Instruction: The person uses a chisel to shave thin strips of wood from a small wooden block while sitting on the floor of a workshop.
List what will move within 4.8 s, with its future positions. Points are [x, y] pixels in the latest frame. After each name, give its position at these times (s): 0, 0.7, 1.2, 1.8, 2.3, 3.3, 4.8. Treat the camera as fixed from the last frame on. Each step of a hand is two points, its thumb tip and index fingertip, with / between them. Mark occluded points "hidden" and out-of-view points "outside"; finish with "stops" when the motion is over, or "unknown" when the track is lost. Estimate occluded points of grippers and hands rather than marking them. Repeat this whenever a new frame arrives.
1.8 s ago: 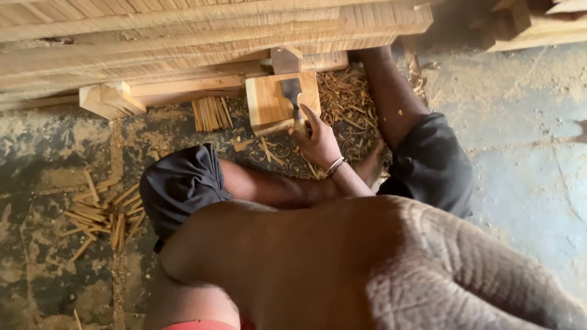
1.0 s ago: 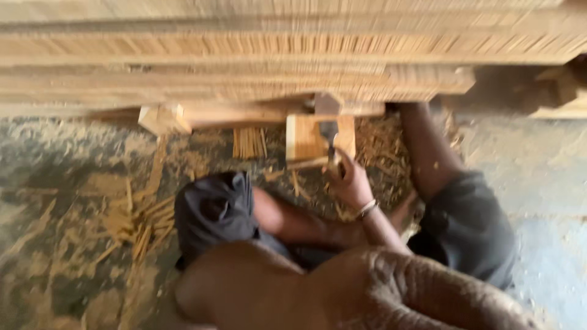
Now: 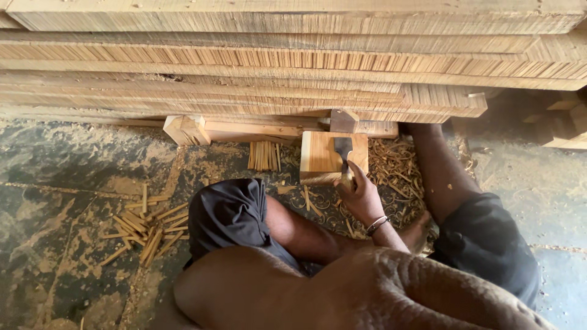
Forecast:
wide chisel with wooden handle: [345, 164] [345, 163] [343, 163] [342, 164] [341, 164] [360, 166] [343, 164]
left hand: [395, 315]/[410, 299] [405, 326]/[424, 313] [404, 328]/[427, 316] [410, 329]/[437, 321] outside [398, 305]/[429, 298] [302, 279]/[331, 271]
right hand: [336, 182]/[350, 160] [336, 183]/[351, 160] [335, 184]/[350, 160] [333, 183]/[348, 160] [333, 184]/[347, 160] [349, 188]/[363, 164] [343, 188]/[349, 169]

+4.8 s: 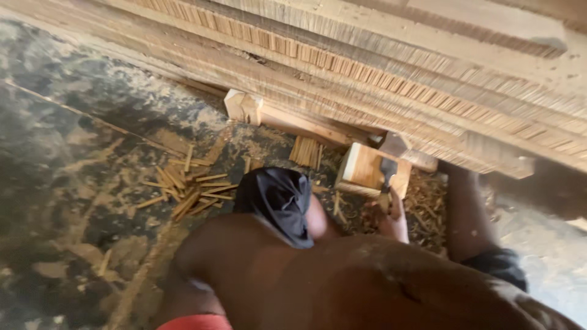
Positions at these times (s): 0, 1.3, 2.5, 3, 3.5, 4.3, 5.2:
wide chisel with wooden handle: [386, 185] [377, 191] [376, 188] [383, 192] [410, 202] [397, 210] [379, 222]
thin wooden stick: [189, 158] [183, 156] hidden [318, 135] [382, 159] [386, 175] [390, 175]
left hand: [405, 291]/[447, 293] [180, 157]/[178, 156] [197, 165]/[199, 168] [309, 116]/[315, 112] [381, 153]/[377, 155] [371, 179]/[383, 177] [407, 237]/[399, 236]
right hand: [381, 208]/[390, 191] [366, 204]/[375, 185] [366, 203]/[378, 185] [378, 209]/[386, 195] [399, 222]/[413, 204] [387, 228]/[398, 210] [364, 249]/[368, 241]

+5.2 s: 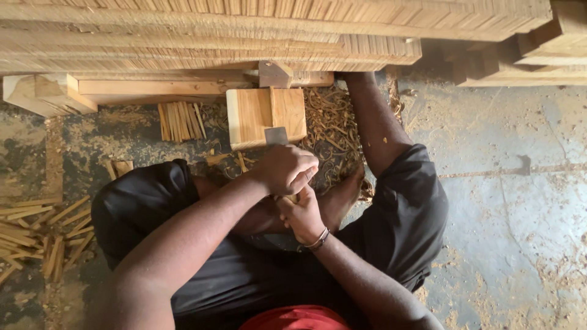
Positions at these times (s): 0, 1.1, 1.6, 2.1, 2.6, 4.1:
wide chisel with wooden handle: [283, 165] [303, 119] [380, 132] [422, 129] [405, 125] [284, 142]
thin wooden stick: [273, 107] hidden hidden hidden [353, 121] [254, 116]
left hand: [314, 172]/[306, 172] [305, 130]/[301, 125] [300, 125]/[304, 119] [328, 105]/[325, 106] [361, 128]/[361, 120] [269, 116]/[267, 111]
right hand: [278, 198]/[279, 187] [292, 146]/[306, 125] [360, 147]/[387, 125] [407, 140]/[429, 121] [396, 137]/[409, 115] [281, 166]/[291, 137]

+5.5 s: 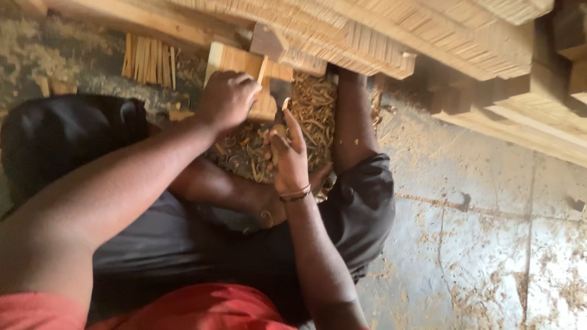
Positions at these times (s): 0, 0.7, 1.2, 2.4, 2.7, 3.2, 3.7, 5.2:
wide chisel with wooden handle: [280, 116] [274, 116] [276, 115] [262, 139] [260, 135] [289, 131] [286, 129] [263, 134]
left hand: [256, 98]/[256, 89] [260, 94]/[263, 91] [242, 88]/[249, 81] [286, 156]/[279, 154] [290, 143]/[282, 143] [265, 78]/[265, 72] [263, 81]/[267, 85] [297, 144]/[288, 145]
right hand: [271, 136]/[285, 111] [266, 136]/[281, 112] [268, 136]/[282, 112] [250, 169]/[257, 157] [250, 164]/[254, 149] [271, 153]/[294, 127] [270, 152]/[292, 126] [255, 164]/[259, 161]

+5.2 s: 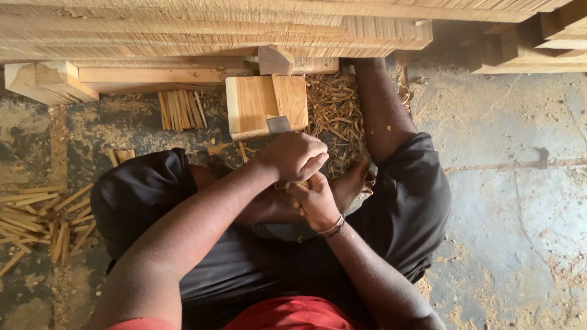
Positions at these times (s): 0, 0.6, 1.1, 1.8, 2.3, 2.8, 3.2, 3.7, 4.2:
wide chisel with wooden handle: [289, 153] [284, 118] [281, 114] [324, 119] [300, 133] [298, 143] [286, 156] [281, 146] [279, 143]
thin wooden stick: [275, 95] [267, 97] [260, 99] [267, 96] [270, 94] [267, 95] stops
left hand: [324, 157]/[316, 159] [318, 112]/[315, 111] [268, 99]/[264, 103] [269, 118]/[262, 111] [268, 115]/[268, 108] [280, 117]/[276, 103] [321, 163]/[312, 166] [317, 149]/[311, 151] [315, 141]/[308, 144]
right hand: [288, 184]/[291, 180] [280, 145]/[283, 146] [285, 139]/[288, 108] [318, 140]/[329, 114] [297, 156]/[307, 126] [292, 168]/[304, 136] [285, 186]/[288, 179] [279, 178]/[280, 175] [277, 167]/[278, 166]

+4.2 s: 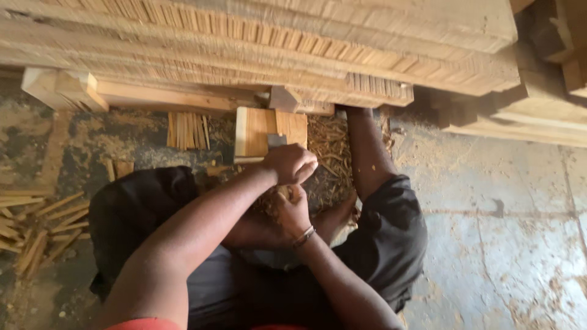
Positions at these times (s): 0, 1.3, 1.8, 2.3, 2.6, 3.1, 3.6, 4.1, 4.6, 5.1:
wide chisel with wooden handle: [281, 165] [276, 145] [277, 143] [289, 135] [300, 138] [321, 136] [310, 140] [301, 149] [299, 167] [282, 172]
thin wooden stick: [276, 124] [276, 124] [273, 115] [269, 106] [263, 132] [302, 108] [283, 120] [279, 119] [284, 119] [284, 119]
left hand: [315, 166]/[307, 168] [312, 145]/[303, 150] [313, 137]/[304, 144] [257, 110]/[265, 102] [255, 119]/[251, 127] [298, 142]/[296, 128] [276, 135]/[276, 140] [271, 131]/[270, 135] [295, 147]/[301, 136] [312, 175]/[310, 173]
right hand: [276, 187]/[277, 186] [265, 166]/[267, 165] [266, 157]/[267, 152] [289, 153]/[293, 130] [300, 155]/[305, 131] [315, 150]/[324, 130] [308, 154]/[314, 135] [297, 165]/[305, 143] [291, 194]/[304, 166] [274, 195]/[278, 191]

